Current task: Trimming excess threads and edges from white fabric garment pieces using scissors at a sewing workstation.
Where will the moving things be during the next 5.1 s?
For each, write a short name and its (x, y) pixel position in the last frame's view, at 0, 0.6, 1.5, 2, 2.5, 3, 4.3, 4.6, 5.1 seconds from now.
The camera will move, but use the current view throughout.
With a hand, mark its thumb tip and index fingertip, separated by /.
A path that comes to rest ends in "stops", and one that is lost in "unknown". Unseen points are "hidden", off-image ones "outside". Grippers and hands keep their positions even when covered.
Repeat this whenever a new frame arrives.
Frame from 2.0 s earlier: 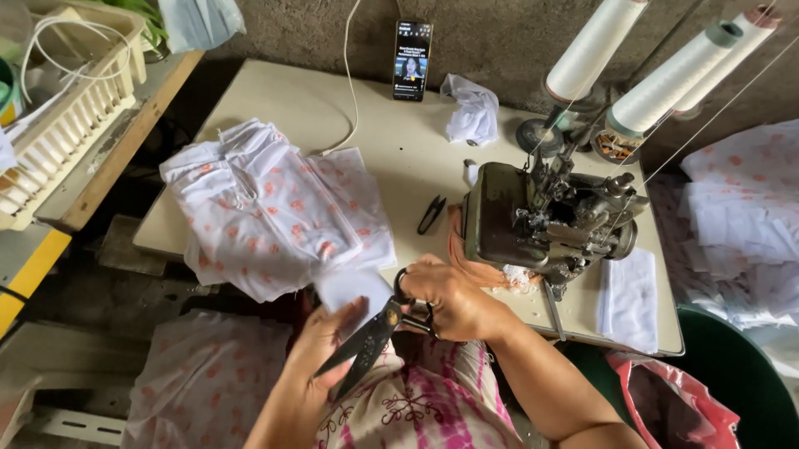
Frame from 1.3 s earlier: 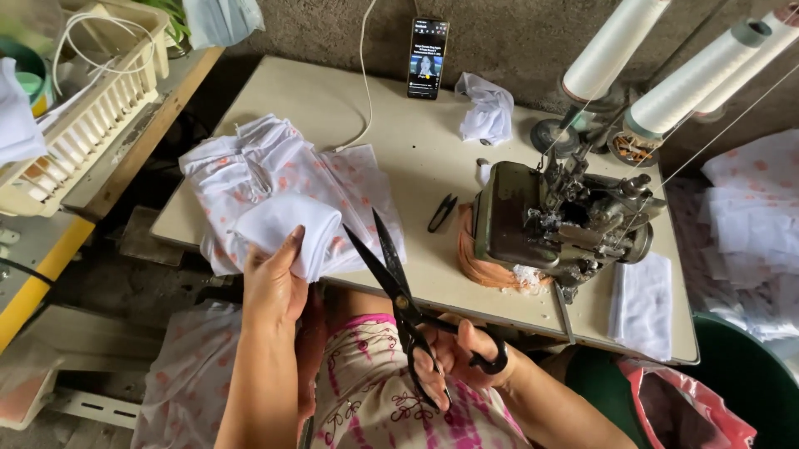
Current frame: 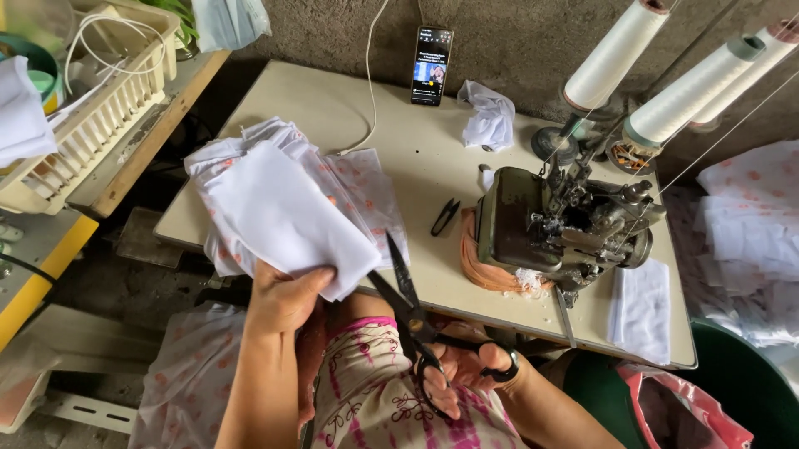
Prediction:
large black tailor's scissors: (417, 324) (424, 324) (431, 322) (436, 321) (431, 336) (426, 331) (441, 321) (433, 312) (416, 245)
bunch of plain white fabric pieces: (290, 222) (314, 226) (324, 230) (330, 229) (333, 237) (339, 235) (365, 242) (364, 244) (353, 305)
left hand: (329, 272)/(303, 209) (355, 283)/(338, 213) (305, 244)/(304, 229) (355, 284)/(306, 204) (346, 289)/(299, 205) (354, 280)/(298, 205) (371, 269)/(331, 212) (366, 278)/(327, 212) (360, 325)/(335, 266)
right hand: (489, 350)/(425, 361) (497, 363)/(435, 381) (500, 363)/(442, 374) (512, 362)/(443, 376) (465, 381)/(457, 392) (457, 377)/(451, 394) (479, 371)/(449, 377) (449, 377)/(442, 387) (405, 269)/(413, 281)

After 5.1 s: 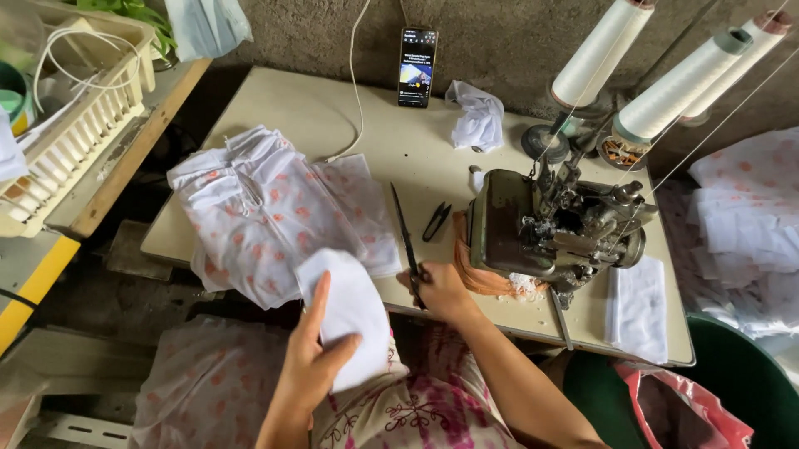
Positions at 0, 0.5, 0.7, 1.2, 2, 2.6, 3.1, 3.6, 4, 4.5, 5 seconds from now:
large black tailor's scissors: (409, 249) (405, 219) stops
bunch of plain white fabric pieces: (347, 314) (386, 329) (437, 327) (637, 365) (642, 304) stops
bundle of orange-print white garments: (256, 215) (256, 215) (256, 215) (256, 215) (256, 215) (256, 215) (256, 215) (251, 205) (248, 208) (245, 204) (173, 90)
left hand: (354, 336)/(327, 277) (390, 353)/(364, 284) (442, 354)/(418, 281) (507, 413)/(501, 328) (356, 270)/(337, 238) (322, 282)/(336, 248) (304, 283)/(310, 251) (292, 249)/(284, 261) (298, 250)/(290, 243) (281, 231)/(277, 245) outside/(137, 8)
right hand: (399, 276)/(407, 287) (393, 245)/(412, 254) (463, 330)/(437, 305) (648, 368)/(649, 348) (626, 406)/(643, 386) (575, 353)/(571, 334) (561, 342)/(554, 334) (458, 349)/(453, 352) (359, 263)/(359, 257) (323, 268)/(322, 221) (319, 272)/(326, 221)

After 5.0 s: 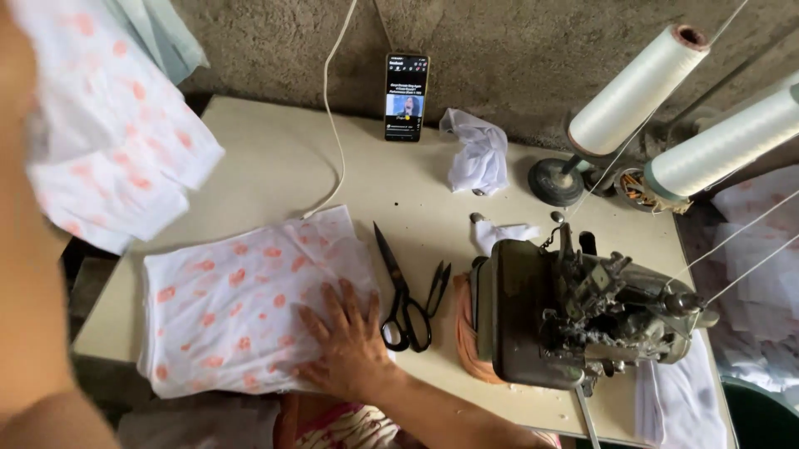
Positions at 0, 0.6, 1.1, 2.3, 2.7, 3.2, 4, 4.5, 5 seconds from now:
large black tailor's scissors: (401, 293) (403, 284) (416, 259) stops
bundle of orange-print white garments: (112, 131) (245, 167) stops
orange-print white fabric panel: (250, 306) (250, 306) (250, 306) (305, 345) (321, 405) (359, 373) (364, 354) stops
small black thread snips: (438, 288) (439, 285) (444, 263) stops
left hand: (21, 4)/(48, 40) (313, 221)/(304, 202) (379, 346)/(367, 319) (351, 416)/(349, 408) (144, 303)/(137, 301) (248, 303)/(238, 307) outside (677, 402)/(658, 388) (662, 398)/(656, 391)
right hand: (294, 372)/(300, 306) (367, 338)/(381, 294) (402, 358)/(393, 337) (385, 371)/(369, 342) (488, 364)/(476, 357) outside (652, 414)/(656, 415) (680, 420)/(678, 411) (691, 417)/(688, 413)

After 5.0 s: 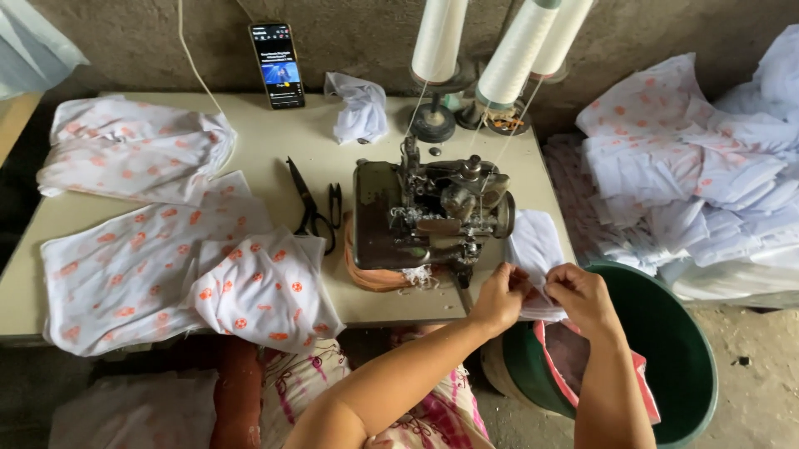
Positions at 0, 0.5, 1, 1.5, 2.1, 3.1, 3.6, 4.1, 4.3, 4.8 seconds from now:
orange-print white fabric panel: (265, 289) (265, 289) (265, 289) (265, 289) (265, 289) (265, 289) (271, 292) (278, 289) (265, 288) (293, 294)
white fabric strip: (537, 266) (542, 272) (624, 228) (428, 313) (313, 310) (330, 305) (310, 284) (302, 266) (292, 269) (357, 280)
left hand: (529, 283)/(525, 280) (533, 286)/(530, 283) (527, 314)/(547, 287) (442, 295)/(447, 309) (271, 276)/(270, 280) (291, 298)/(277, 296) (285, 282)/(280, 279) (291, 233)/(286, 227) (273, 228)/(274, 220) (341, 222)/(350, 213)
right hand: (548, 290)/(545, 288) (554, 285)/(550, 285) (649, 232)/(654, 222) (469, 370)/(462, 246) (343, 331)/(357, 323) (377, 305)/(386, 304) (336, 310)/(345, 300) (307, 289)/(320, 287) (299, 287)/(317, 292) (374, 328)/(375, 328)

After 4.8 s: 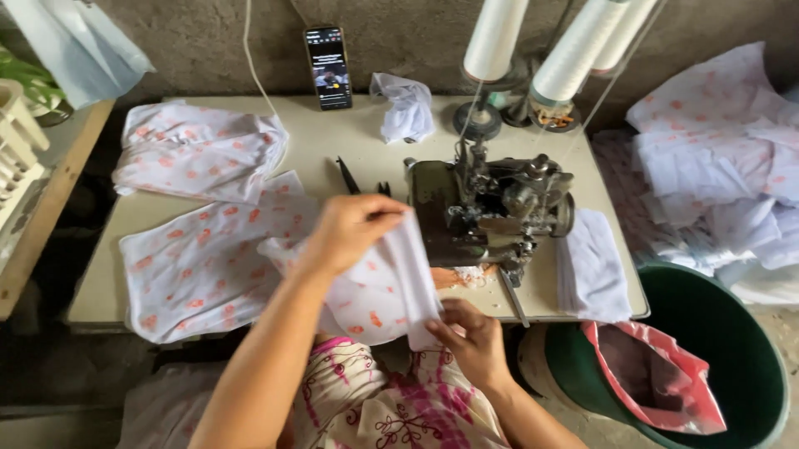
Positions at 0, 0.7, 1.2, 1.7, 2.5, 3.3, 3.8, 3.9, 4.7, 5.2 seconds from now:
orange-print white fabric panel: (356, 289) (371, 289) (365, 288) (362, 287) (381, 289) (376, 283) (382, 278) (380, 278) (390, 258) (389, 251)
white fabric strip: (415, 277) (457, 335) (461, 318) (463, 311) (458, 289) (468, 293) (466, 280) (466, 291) (458, 240) (451, 214)
left hand: (402, 220)/(410, 211) (492, 288)/(471, 240) (470, 272)/(469, 239) (464, 274)/(471, 239) (455, 304)/(427, 338) (427, 310)/(471, 271) (461, 286)/(477, 275) (462, 286)/(477, 275) (467, 281)/(472, 270) (467, 276)/(474, 263)
right hand: (429, 325)/(429, 324) (460, 356)/(457, 348) (469, 349)/(468, 349) (469, 348)/(469, 341) (460, 354)/(473, 350) (468, 334)/(475, 331) (491, 277)/(476, 268) (492, 274)/(475, 263) (489, 277)/(478, 271) (482, 275)/(478, 271)

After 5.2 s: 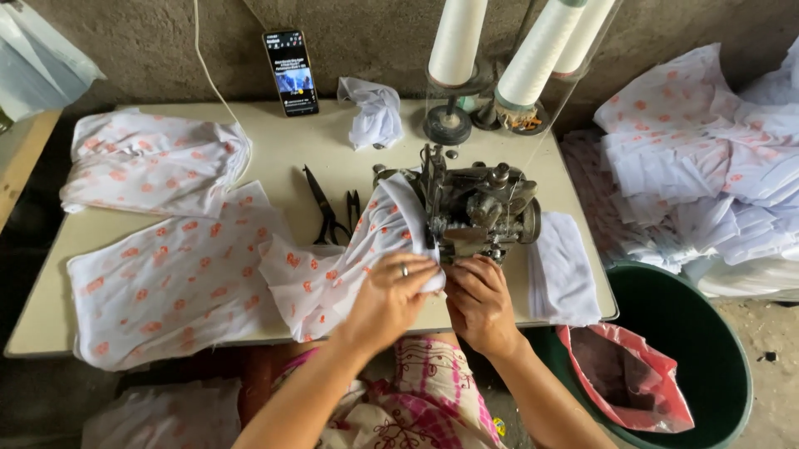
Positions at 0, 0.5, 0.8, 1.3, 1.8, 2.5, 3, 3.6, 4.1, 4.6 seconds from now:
orange-print white fabric panel: (343, 268) (337, 260) (334, 259) (311, 270) (327, 279) (320, 292) (319, 312) (286, 343) (253, 267) (261, 275)
white fabric strip: (413, 224) (399, 202) (397, 201) hidden hidden (377, 329) (341, 321) (282, 293) (262, 308) (254, 326)
left hand: (431, 287)/(438, 274) (436, 269)/(434, 271) (431, 265)/(434, 262) (404, 227)/(402, 201) (448, 282)/(446, 272) (287, 273)/(276, 264) (327, 310)/(332, 308) (198, 328)/(193, 310) (206, 326)/(195, 294) (170, 334)/(168, 330)
right hand: (446, 286)/(442, 282) (454, 274)/(442, 272) (459, 313)/(462, 285) (424, 317)/(421, 314) (412, 316)/(409, 316) (366, 346)/(359, 352) (381, 368)/(350, 304) (358, 271)/(357, 273) (336, 305)/(329, 304) (334, 332)/(327, 323)

